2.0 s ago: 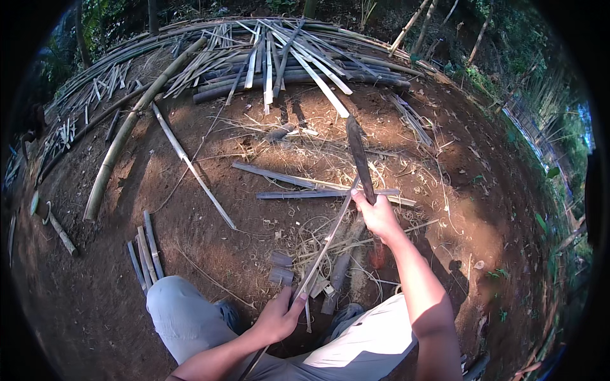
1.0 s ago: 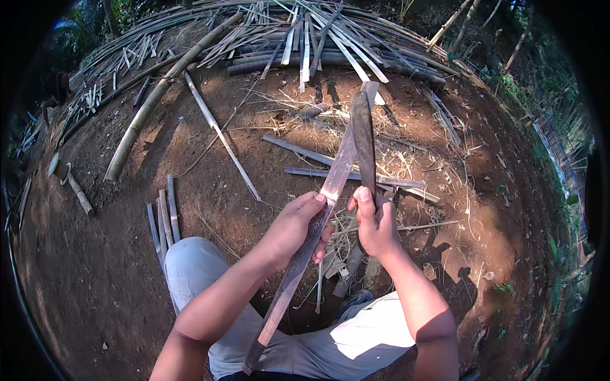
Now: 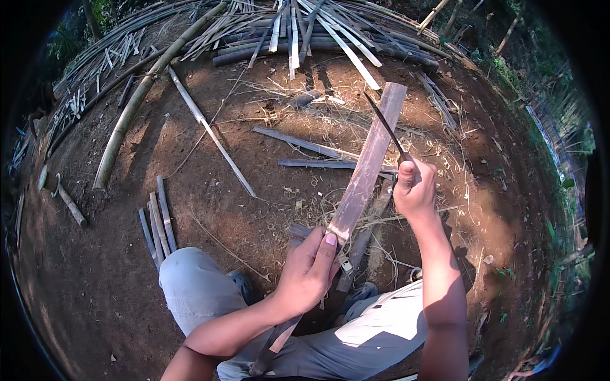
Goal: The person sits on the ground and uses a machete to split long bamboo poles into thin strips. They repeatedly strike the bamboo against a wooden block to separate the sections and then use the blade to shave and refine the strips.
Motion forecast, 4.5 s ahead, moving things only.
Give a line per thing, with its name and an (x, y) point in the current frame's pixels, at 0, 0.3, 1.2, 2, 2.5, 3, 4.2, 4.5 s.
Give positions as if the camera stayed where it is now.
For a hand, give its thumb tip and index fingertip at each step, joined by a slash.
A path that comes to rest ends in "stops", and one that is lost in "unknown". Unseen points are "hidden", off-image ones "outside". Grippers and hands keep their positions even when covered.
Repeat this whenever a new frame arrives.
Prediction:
machete with wooden handle: (398, 148) (455, 110) (320, 238) (375, 176) (381, 159) (347, 215) (316, 228) (342, 206)
flat bamboo strip, dark outside and pale inside: (340, 229) (381, 245) (323, 231) (330, 236) (334, 245) (330, 244) (201, 171) (203, 166)
left hand: (331, 234)/(337, 250) (365, 259)/(367, 271) (320, 241)/(326, 250) (330, 231)/(335, 246) (337, 244)/(339, 254) (336, 244)/(338, 258) (194, 164)/(205, 165) (206, 165)/(214, 159)
right hand: (393, 166)/(402, 177) (452, 122)/(439, 156) (316, 253)/(355, 233) (374, 186)/(395, 195) (371, 177)/(392, 188) (359, 207)/(383, 203) (300, 254)/(304, 249) (318, 224)/(322, 227)

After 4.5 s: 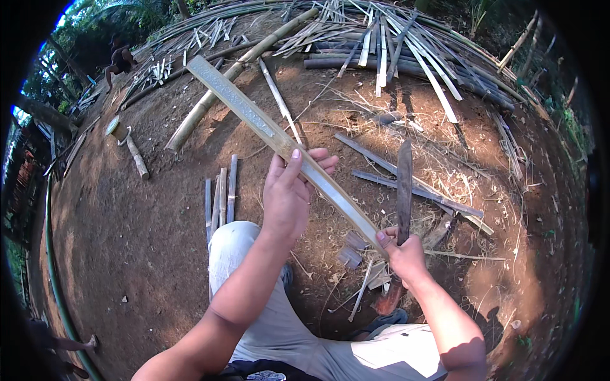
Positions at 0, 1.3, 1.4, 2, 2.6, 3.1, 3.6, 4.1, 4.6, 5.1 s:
machete with wooden handle: (403, 224) (376, 240) (383, 233) (390, 229) (424, 200) (415, 206) (496, 210) (416, 244) (440, 226) (489, 205)
flat bamboo strip, dark outside and pale inside: (291, 152) (404, 199) (408, 198) (403, 205) (400, 213) (400, 215) (426, 225) (378, 163) (352, 149) (368, 207)
left hand: (297, 150)/(303, 148) (386, 255)/(385, 247) (387, 255)/(386, 247) (388, 258)/(386, 249) (386, 273)/(385, 259) (380, 280)/(383, 262) (392, 283)/(392, 276) (384, 214)/(386, 219) (343, 172)/(342, 145) (380, 216)/(366, 218)
right hand: (378, 234)/(379, 239) (404, 234)/(403, 237) (412, 228)/(411, 231) (413, 225)/(411, 233) (434, 217)/(432, 222) (441, 215)/(439, 219) (482, 219)/(484, 229) (395, 244)/(393, 251) (422, 238)/(425, 245) (487, 218)/(490, 202)

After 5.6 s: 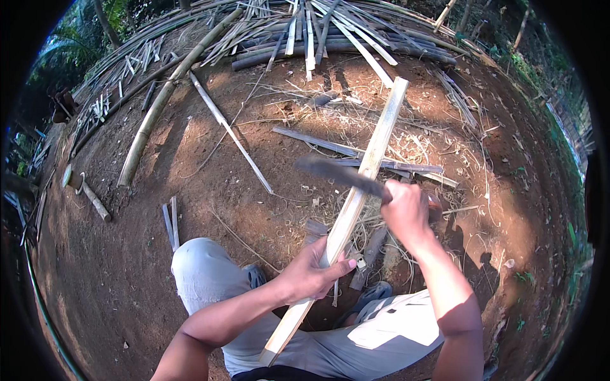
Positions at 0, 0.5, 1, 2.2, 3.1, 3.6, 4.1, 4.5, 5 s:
machete with wooden handle: (370, 187) (349, 220) (380, 172) (381, 204) (371, 187) (344, 230) (431, 144) (413, 160) (355, 223)
flat bamboo strip, dark outside and pale inside: (345, 224) (340, 221) (344, 225) (310, 213) (349, 228) (349, 223) (359, 242) (341, 227) (270, 184)
left hand: (354, 262)/(341, 262) (339, 270)/(327, 267) (336, 273)/(328, 270) (317, 222)/(313, 219) (348, 272)/(341, 277) (350, 272)/(341, 274) (351, 286)/(342, 287) (336, 235)/(345, 250) (261, 174)/(280, 167)
right hand: (387, 199)/(383, 206) (381, 209)/(378, 215) (390, 190)/(388, 194) (376, 211)/(365, 210) (365, 206)/(385, 207) (354, 224)/(383, 217) (425, 157)/(430, 178) (415, 165)/(419, 186) (334, 239)/(353, 241)

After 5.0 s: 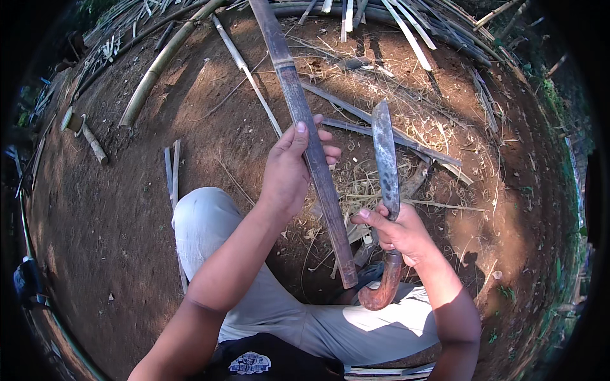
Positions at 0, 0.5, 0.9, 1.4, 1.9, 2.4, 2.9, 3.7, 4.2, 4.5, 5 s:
machete with wooden handle: (391, 200) (412, 174) (437, 175) (375, 194) (416, 166) (361, 208) (433, 168) (370, 229) (420, 179) (408, 184) (437, 158)
flat bamboo strip, dark outside and pale inside: (308, 138) (296, 122) (311, 171) (398, 177) (382, 196) (369, 205) (374, 205) (379, 205) (384, 206) (381, 214) (382, 225)
left hand: (301, 124)/(320, 121) (294, 142)/(260, 117) (312, 186)/(307, 158) (383, 194)/(377, 210) (365, 223)/(355, 247) (361, 242)/(352, 242) (360, 255)/(357, 250) (360, 254)/(360, 245) (364, 258)/(357, 253) (361, 260)/(357, 256) (361, 274)/(356, 270)
right hand: (366, 213)/(384, 219) (392, 209)/(409, 203) (438, 198)/(449, 196) (412, 200)/(412, 200) (442, 172)/(444, 177) (392, 209)/(397, 211) (439, 185)/(439, 191) (384, 224)/(394, 220) (433, 182)/(438, 186) (427, 188)/(427, 191) (448, 172)/(449, 177)

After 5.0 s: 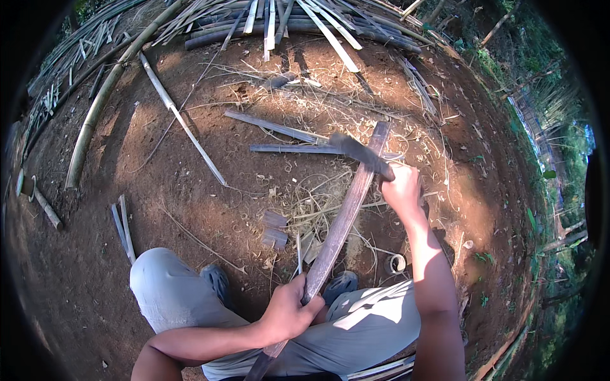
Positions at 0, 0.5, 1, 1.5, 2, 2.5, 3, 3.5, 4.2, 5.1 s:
machete with wooden handle: (376, 164) (410, 164) (364, 164) (303, 229) (307, 236) (398, 113) (368, 139) (297, 224) (321, 188) (372, 141)
flat bamboo strip, dark outside and pale inside: (331, 248) (311, 230) (310, 226) (305, 227) (307, 222) (334, 253) (301, 225) (296, 208) (301, 211) (305, 216)
left hand: (322, 300)/(317, 296) (313, 238)/(314, 247) (295, 218)/(313, 230) (295, 227)/(304, 255) (295, 242)/(298, 268) (317, 268)/(313, 295) (308, 218)/(309, 233) (285, 223)/(295, 236) (292, 236)/(301, 257) (299, 230)/(304, 234)
right hand: (391, 175)/(392, 180) (394, 168)/(401, 184) (359, 175)/(367, 189) (305, 250)/(327, 225) (307, 248)/(338, 222) (400, 133)/(402, 159) (371, 151)/(379, 177) (291, 239)/(325, 224) (317, 198)/(352, 192) (376, 151)/(380, 179)

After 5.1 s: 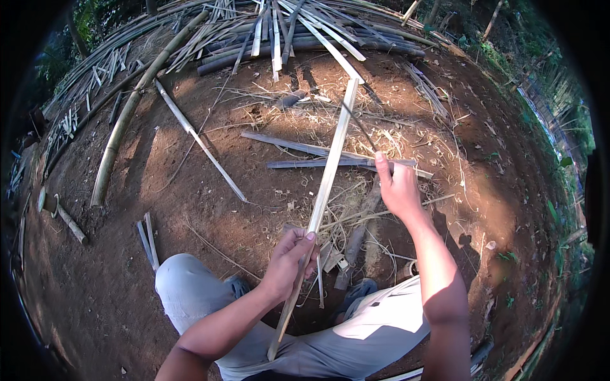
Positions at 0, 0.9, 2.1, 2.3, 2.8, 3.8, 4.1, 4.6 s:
machete with wooden handle: (374, 148) (381, 143) (415, 158) (409, 158) (403, 154) (400, 175) (399, 182) (438, 226)
flat bamboo strip, dark outside and pale inside: (315, 222) (322, 239) (234, 165) (68, 202) (136, 320) (152, 301) stops
left hand: (309, 235)/(315, 239) (320, 258)/(324, 255) (202, 166)/(251, 179) unknown
right hand: (376, 156)/(385, 183) (371, 160)/(394, 164) (415, 159)/(425, 177) (407, 162)/(420, 174) (401, 160)/(415, 169) (389, 174)/(403, 178) (400, 182)/(412, 196) (436, 235)/(443, 232)

